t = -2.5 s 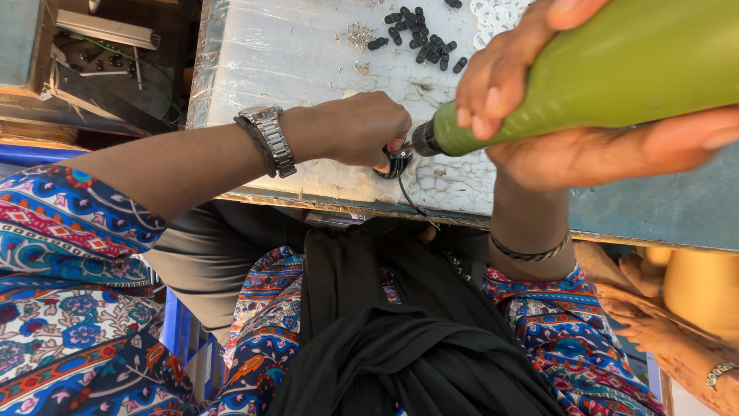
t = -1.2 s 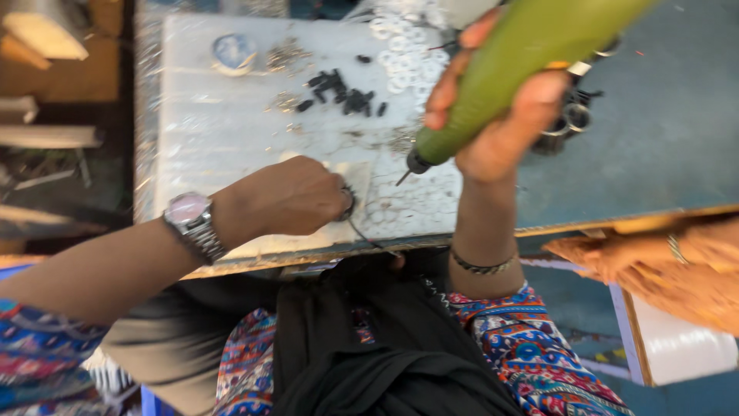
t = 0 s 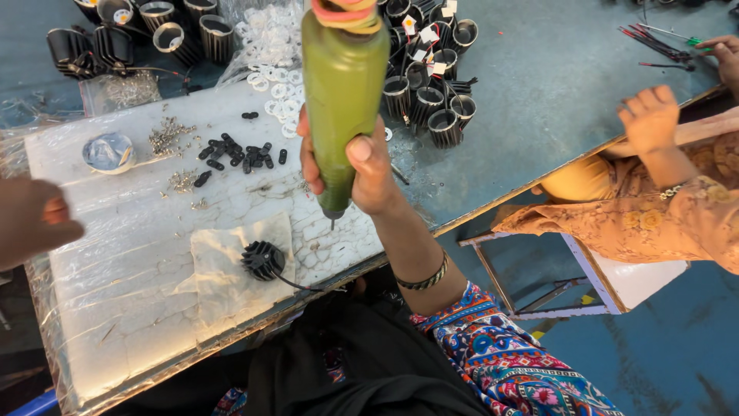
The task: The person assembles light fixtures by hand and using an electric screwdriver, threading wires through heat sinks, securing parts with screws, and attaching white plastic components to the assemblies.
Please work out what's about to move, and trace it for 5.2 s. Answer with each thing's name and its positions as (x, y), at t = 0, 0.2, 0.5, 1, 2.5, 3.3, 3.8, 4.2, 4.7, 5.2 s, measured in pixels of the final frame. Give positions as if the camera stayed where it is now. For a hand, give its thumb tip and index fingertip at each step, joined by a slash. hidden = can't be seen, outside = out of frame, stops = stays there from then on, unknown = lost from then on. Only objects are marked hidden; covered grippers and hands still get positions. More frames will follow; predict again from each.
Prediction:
green electric screwdriver: (343, 98) (342, 97) (401, 109) (434, 158) (397, 153) (350, 164) (343, 157) (345, 152) (361, 132) (411, 92)
black finned heat sink with wire: (263, 260) (263, 260) (263, 260) (263, 260) (263, 260) (257, 250) (260, 253) (264, 255) (266, 251) (278, 238)
left hand: (79, 234)/(53, 233) (18, 212)/outside (107, 204)/(97, 181) (162, 195)/(174, 181) (198, 193)/(191, 194) (286, 254)/(261, 265) (290, 260)/(269, 250) (295, 265)/(267, 246) (293, 262)/(268, 241) (303, 251)/(270, 213)
right hand: (364, 141)/(306, 129) (355, 135)/(306, 124) (447, 125)/(372, 116) (501, 163)/(428, 146) (470, 135)/(400, 104) (432, 142)/(377, 133) (449, 160)/(352, 129) (451, 145)/(356, 117) (470, 98)/(369, 91) (511, 47)/(421, 47)

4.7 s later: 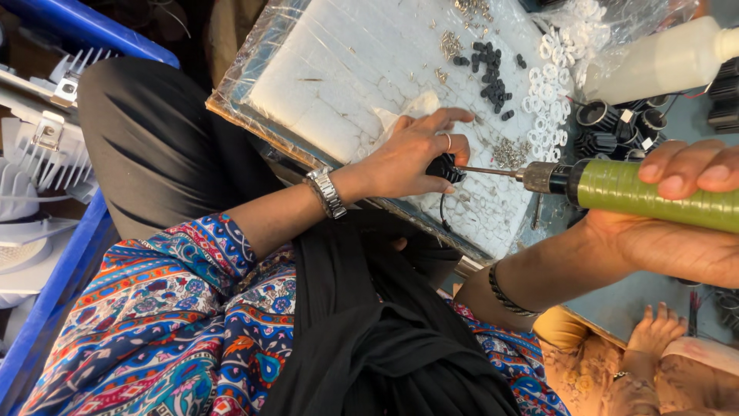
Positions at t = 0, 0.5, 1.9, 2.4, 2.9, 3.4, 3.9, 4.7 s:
green electric screwdriver: (647, 192) (664, 198) (662, 174) (670, 143) hidden hidden hidden hidden
black finned heat sink with wire: (446, 168) (451, 167) (449, 167) (443, 168) (445, 133) (476, 141) (534, 167) (540, 86)
left hand: (447, 195)/(457, 164) (459, 196)/(468, 146) (443, 201)/(457, 153) (427, 195)/(449, 155) (423, 163)/(438, 104) (450, 106)/(480, 116) (514, 154)/(526, 134) (535, 52)/(525, 54)
right hand: outside/(716, 185) outside/(732, 190) outside/(698, 137) (663, 160)/(660, 123) (476, 161)/(457, 128) (424, 185)/(438, 164) (502, 217)/(536, 196) (501, 109)/(524, 109)

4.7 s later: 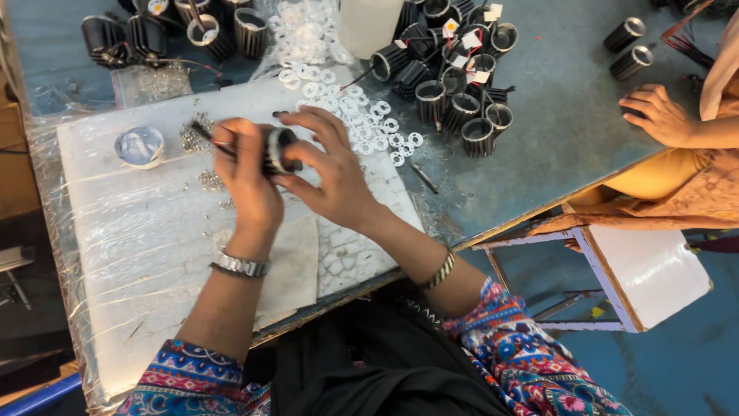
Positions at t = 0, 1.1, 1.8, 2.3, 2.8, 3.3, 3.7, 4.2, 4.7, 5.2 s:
black finned heat sink with wire: (268, 151) (231, 141) (249, 139) (255, 133) (260, 132) (341, 114) (536, 107) (366, 214) (349, 312) (348, 288)
left hand: (250, 128)/(251, 132) (216, 111)/(217, 120) (206, 119)/(224, 85) (236, 114)/(219, 118) (233, 122)/(228, 152) (256, 134)/(256, 123) (247, 130)/(232, 112) (242, 125)/(232, 110) (251, 128)/(235, 110) (257, 127)/(238, 109)
right hand: (278, 180)/(291, 161) (255, 149)/(267, 120) (250, 162)/(245, 113) (252, 157)/(253, 113) (255, 156)/(257, 111) (360, 91)/(370, 51) (600, 96)/(650, 9) (377, 179)/(285, 159) (344, 306)/(233, 357) (340, 272)/(309, 332)

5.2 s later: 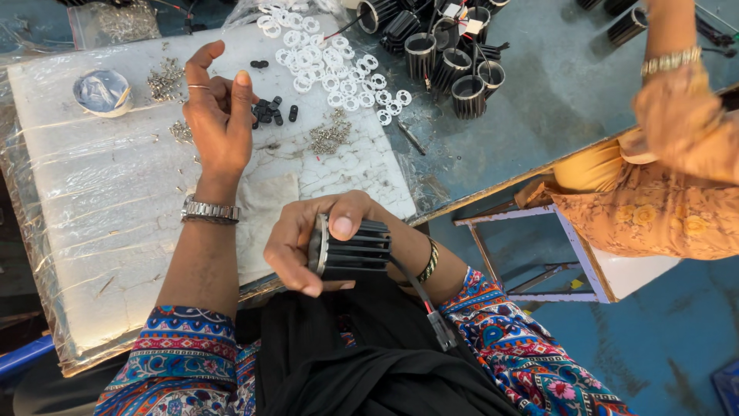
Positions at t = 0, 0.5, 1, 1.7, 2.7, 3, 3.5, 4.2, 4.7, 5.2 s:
black finned heat sink with wire: (352, 247) (308, 8) hidden hidden hidden hidden hidden hidden hidden hidden
black finned heat sink with wired LED chip: (469, 96) (469, 96) (469, 96) (469, 96) (472, 86) (444, 129) (393, 186) (362, 212) (364, 207) (354, 229)
left hand: (244, 74)/(221, 52) (183, 60)/(171, 44) (217, 58)/(146, 33) (98, 54)/outside (125, 2)/outside (277, 108)/(256, 76) (417, 213)/(393, 149) (387, 235)/(372, 186) (382, 221)/(369, 177) (368, 240)/(355, 194)
right hand: (346, 230)/(310, 292) (319, 5)/(322, 15) unknown

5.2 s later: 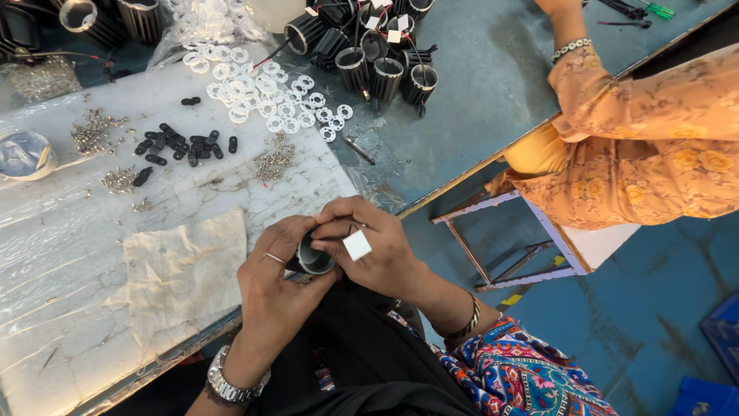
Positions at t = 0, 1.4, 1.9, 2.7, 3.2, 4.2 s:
black finned heat sink with wired LED chip: (312, 254) (297, 252) (311, 258) (321, 293) (334, 324) (335, 288)
left hand: (331, 262)/(310, 219) (318, 257)/(295, 219) (330, 259)/(307, 223) (342, 295)/(322, 258) (346, 325)/(354, 302) (351, 290)/(344, 252)
right hand: (317, 243)/(319, 232) (304, 257)/(308, 239) (317, 246)/(317, 234) (344, 227)/(320, 234) (325, 260)/(319, 277) (322, 231)/(308, 241)

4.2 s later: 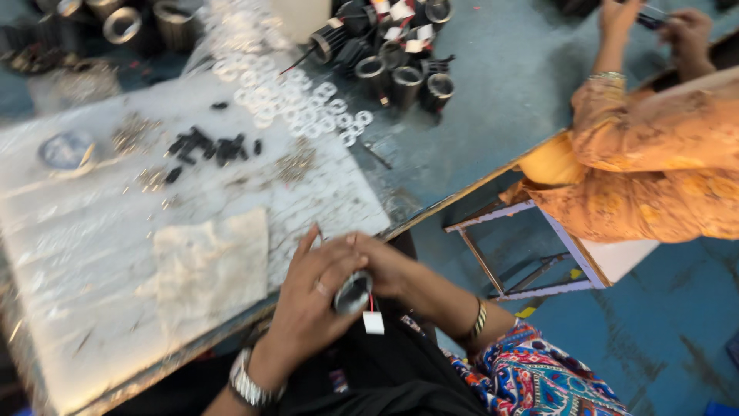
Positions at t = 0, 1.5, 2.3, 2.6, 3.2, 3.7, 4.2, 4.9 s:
black finned heat sink with wired LED chip: (351, 291) (297, 226) (267, 226) (263, 225) (265, 228) (402, 226) (292, 227) (258, 242)
left hand: (367, 294)/(361, 256) (311, 227)/(277, 202) (290, 219)/(249, 196) (292, 216)/(251, 195) (292, 207)/(251, 197) (398, 214)/(401, 185) (321, 236)/(294, 193) (262, 300)/(237, 240)
right hand: (339, 237)/(326, 246) (248, 180)/(244, 191) (274, 255)/(285, 211) (274, 235)/(268, 233) (277, 252)/(278, 231) (404, 229)/(408, 216) (298, 218)/(296, 213) (247, 237)/(243, 224)

